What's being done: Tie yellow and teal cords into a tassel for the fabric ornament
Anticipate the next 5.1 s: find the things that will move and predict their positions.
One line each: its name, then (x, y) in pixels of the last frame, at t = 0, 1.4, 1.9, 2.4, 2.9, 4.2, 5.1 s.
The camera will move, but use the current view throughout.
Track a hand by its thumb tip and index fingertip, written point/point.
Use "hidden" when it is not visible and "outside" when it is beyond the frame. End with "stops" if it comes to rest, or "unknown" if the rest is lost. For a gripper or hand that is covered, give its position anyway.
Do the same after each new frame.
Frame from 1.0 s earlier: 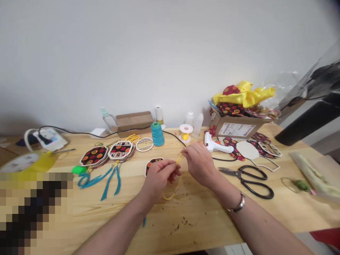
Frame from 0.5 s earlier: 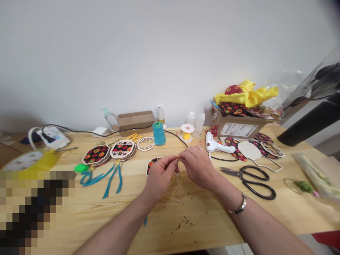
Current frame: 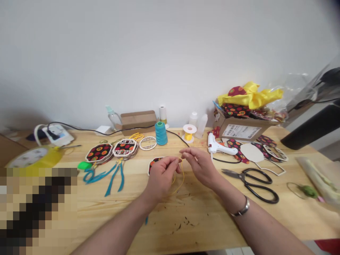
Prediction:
yellow cord: (183, 176) (182, 177) (177, 172) (179, 168) (179, 166) (181, 166) (185, 167)
left hand: (178, 160)/(181, 168) (183, 160)/(185, 167) (181, 158)/(185, 163) (182, 160)/(184, 161) (183, 160)/(183, 165) (184, 163)/(183, 171) (185, 163)/(185, 164)
right hand: (184, 154)/(179, 157) (185, 152)/(185, 159) (182, 154)/(184, 158) (189, 147)/(190, 152) stops

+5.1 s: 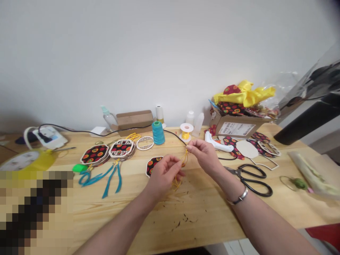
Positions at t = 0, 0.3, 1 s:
yellow cord: (182, 166) (179, 167) (193, 151)
left hand: (183, 161)/(182, 163) (178, 159)/(179, 151) (184, 165)/(188, 172)
right hand: (186, 146)/(189, 149) (182, 152)/(185, 156) (204, 132)/(203, 136)

